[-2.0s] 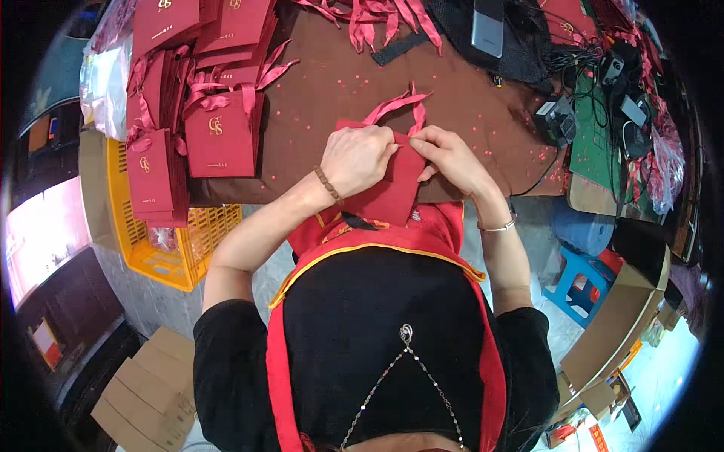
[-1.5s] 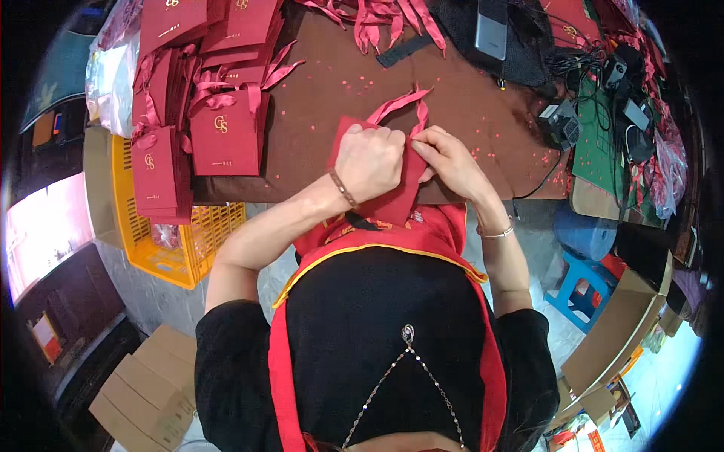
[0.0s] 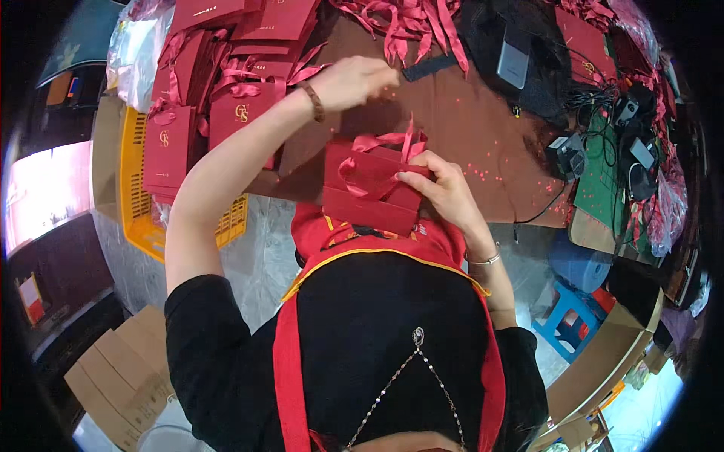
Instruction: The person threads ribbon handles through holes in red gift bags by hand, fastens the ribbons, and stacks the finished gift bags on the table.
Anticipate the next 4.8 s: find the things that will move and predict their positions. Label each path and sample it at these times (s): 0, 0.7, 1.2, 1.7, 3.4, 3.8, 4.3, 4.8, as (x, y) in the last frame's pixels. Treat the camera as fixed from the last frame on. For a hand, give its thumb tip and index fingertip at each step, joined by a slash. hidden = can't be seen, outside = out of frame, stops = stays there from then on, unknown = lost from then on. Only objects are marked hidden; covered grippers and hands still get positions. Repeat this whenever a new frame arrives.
red gift bag: (371, 190) (369, 191) (373, 185) (405, 128) (245, 111) stops
pink ribbon handle: (371, 164) (377, 156) (388, 119) (441, 94) hidden hidden hidden hidden
left hand: (393, 84)/(387, 95) (395, 139)/(388, 137) (418, 76)/(408, 95) (367, 143)/(369, 101) unknown
right hand: (403, 176)/(404, 172) (400, 176)/(401, 169) (408, 173)/(419, 139) (449, 127)/(466, 108) (421, 139)/(416, 131) (496, 113)/(491, 102) (539, 100)/(534, 90) (548, 113)/(542, 103)

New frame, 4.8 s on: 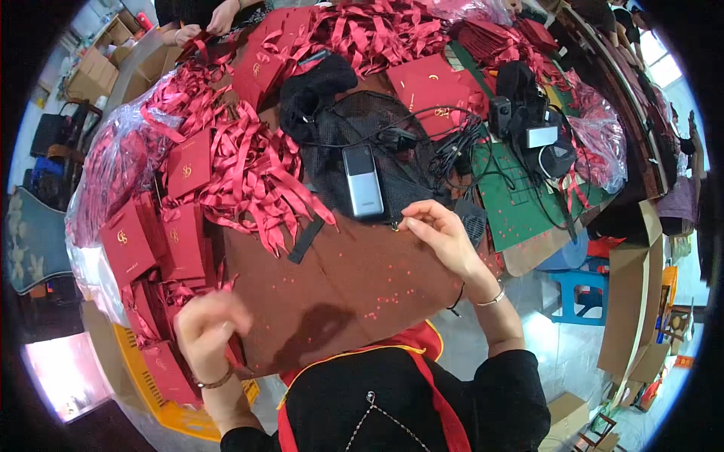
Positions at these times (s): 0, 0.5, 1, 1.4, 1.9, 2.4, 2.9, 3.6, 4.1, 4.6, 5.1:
red gift bag: (425, 86) (425, 86) (425, 86) (419, 83) (402, 88) (406, 80) outside (249, 272) (191, 260) (172, 262) (280, 322)
red gift bag with ribbon handles: (443, 118) (443, 118) (443, 118) (443, 118) (443, 118) (443, 118) (450, 31) (272, 288) (268, 289) (274, 270) (279, 243)
red gift bag with ribbon handles: hidden hidden hidden hidden hidden hidden hidden hidden (295, 223) (325, 225) (345, 208)
left hand: (229, 334)/(231, 314) (295, 248)/(294, 223) (295, 259)/(295, 236) (297, 257)/(294, 238) (296, 257)/(292, 239) (295, 254)/(293, 237) (296, 243)/(264, 209) (229, 270)/(229, 259) (155, 276)/(156, 266) (140, 289)/(138, 276) (266, 263)/(238, 242)
right hand: (411, 223)/(403, 213) (368, 226)/(365, 214) (432, 94)/(460, 72) (434, 100)/(445, 75) (424, 108)/(417, 86) (426, 93)/(432, 81) (458, 16)/(473, 2) (269, 258)/(253, 239) (313, 241)/(302, 225) (321, 224)/(308, 206) (319, 196)/(317, 140)

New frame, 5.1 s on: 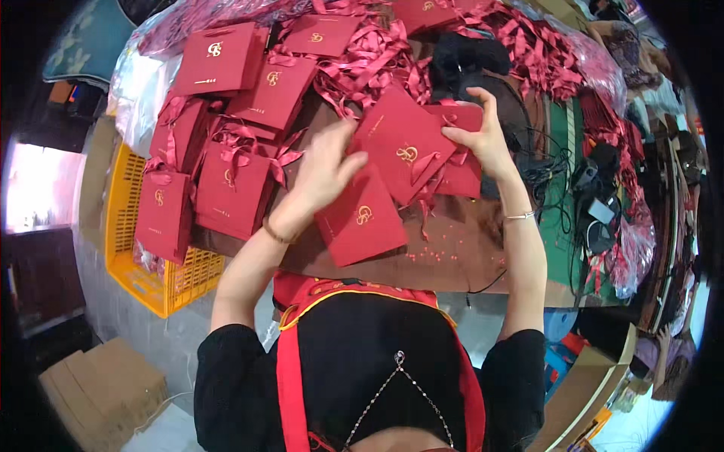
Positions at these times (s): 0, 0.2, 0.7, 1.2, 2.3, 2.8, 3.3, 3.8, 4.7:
red gift bag: (360, 218) (360, 218) (360, 218) (360, 218) (360, 218) (360, 218) (360, 218) (360, 218) (387, 234)
red gift bag with ribbon handles: (402, 142) (405, 150) (349, 147) (361, 144) (284, 214) (234, 183) (232, 199) (227, 195) (227, 195)
red gift bag with ribbon handles: (457, 156) (462, 158) (430, 150) (481, 153) hidden hidden hidden hidden hidden
left hand: (362, 155)/(351, 119) (386, 142)/(370, 102) (355, 120)/(336, 92) (345, 134)/(342, 117) (265, 218)/(214, 194) (225, 226)/(208, 224) (239, 227)/(208, 220) (265, 225)/(237, 202) (362, 155)/(371, 149)
right hand: (446, 132)/(468, 92) (452, 118)/(461, 92) (463, 107)/(461, 107) (524, 127)/(524, 124) (318, 202)/(331, 161) (251, 156)/(261, 132) (244, 174)/(254, 154) (338, 165)/(352, 160) (418, 221)/(423, 211)

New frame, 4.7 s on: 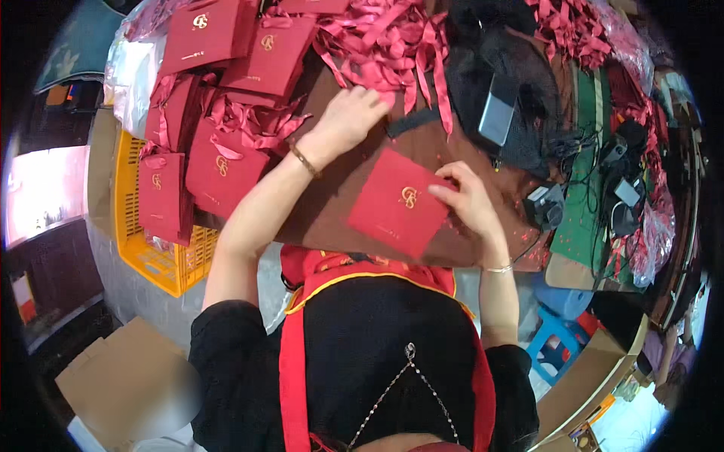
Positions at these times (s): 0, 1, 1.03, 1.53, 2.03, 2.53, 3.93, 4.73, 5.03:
red gift bag: (400, 203) (396, 222) (396, 223) (399, 228) (395, 230) (399, 232) (388, 229) stops
pink ribbon handle: (379, 96) (333, 174) (329, 171) (346, 162) (347, 162) (348, 163) (364, 177) (347, 154) (332, 157)
left hand: (371, 116)/(382, 110) (314, 173)/(325, 172) (319, 173)/(328, 171) (379, 193)/(379, 184) (386, 189)/(386, 184) (391, 190)/(397, 178) (386, 119)/(379, 114) (287, 125)/(293, 104) (288, 126)/(298, 112)
right hand: (434, 189)/(440, 178) (408, 181)/(400, 179) (407, 182)/(400, 179) (408, 188)/(397, 184) (404, 191)/(394, 185) (407, 194)/(398, 182) (398, 208)/(399, 184) (412, 222)/(430, 205) (419, 222)/(427, 203)

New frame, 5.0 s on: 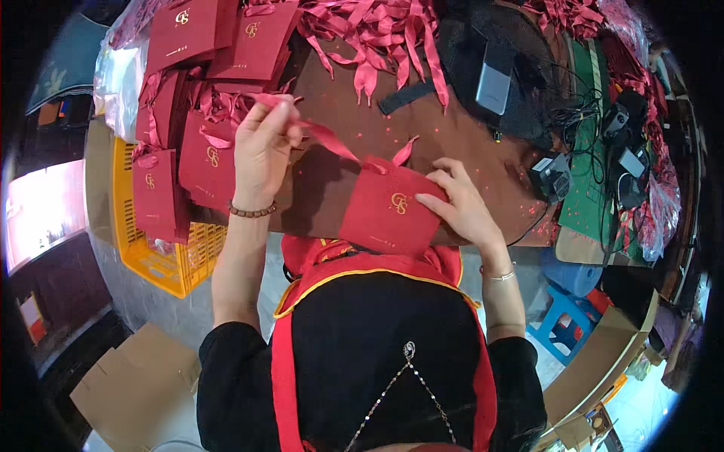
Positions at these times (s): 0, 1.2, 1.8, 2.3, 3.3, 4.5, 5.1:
red gift bag: (391, 209) (391, 217) (398, 222) (399, 225) (387, 224) (384, 220) (393, 208)
pink ribbon handle: (325, 137) (393, 153) (361, 171) (348, 182) (366, 198) (375, 185) (404, 128)
left hand: (277, 109)/(286, 95) (390, 165)/(392, 159) (412, 192)/(394, 194) (415, 205)/(400, 198) (408, 189)/(396, 193) (419, 161)/(413, 175) (409, 68)/(421, 69)
right hand: (422, 199)/(428, 180) (431, 188)/(423, 188) (431, 188)/(424, 189) (430, 195)/(425, 190) (410, 202)/(419, 188) (408, 200)/(418, 195) (415, 197)/(436, 168)

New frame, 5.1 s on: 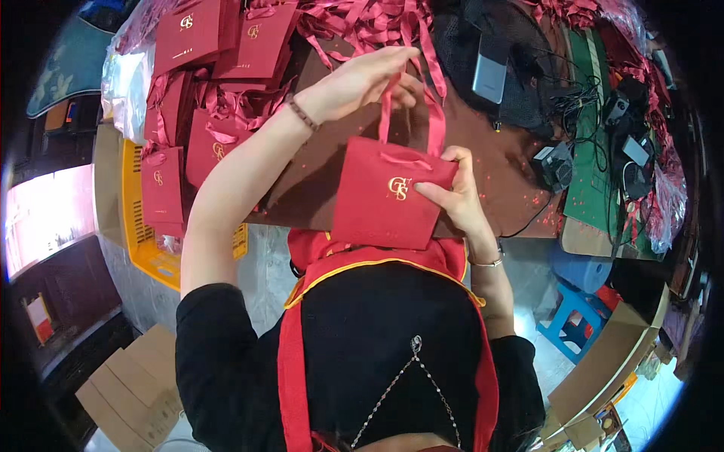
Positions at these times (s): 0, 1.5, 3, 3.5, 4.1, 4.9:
red gift bag: (391, 194) (410, 186) (224, 160) stops
red gift bag: hidden (348, 207) (405, 173) (402, 182) (401, 198) (404, 202)
pink ribbon handle: (402, 119) (439, 142) (223, 133) stops
pink ribbon handle: hidden hidden (337, 88) (315, 126) (322, 125) (321, 124)
left hand: (403, 60)/(416, 62) (393, 91)/(424, 111) (314, 71)/(324, 64) (371, 147)/(375, 137) (387, 161)/(378, 161) (394, 161)/(383, 159)
right hand: (415, 186)/(436, 158) (437, 174)/(468, 143) (412, 128)/(405, 109) (411, 151)/(412, 138) (411, 158)/(407, 157) (412, 168)/(402, 160)

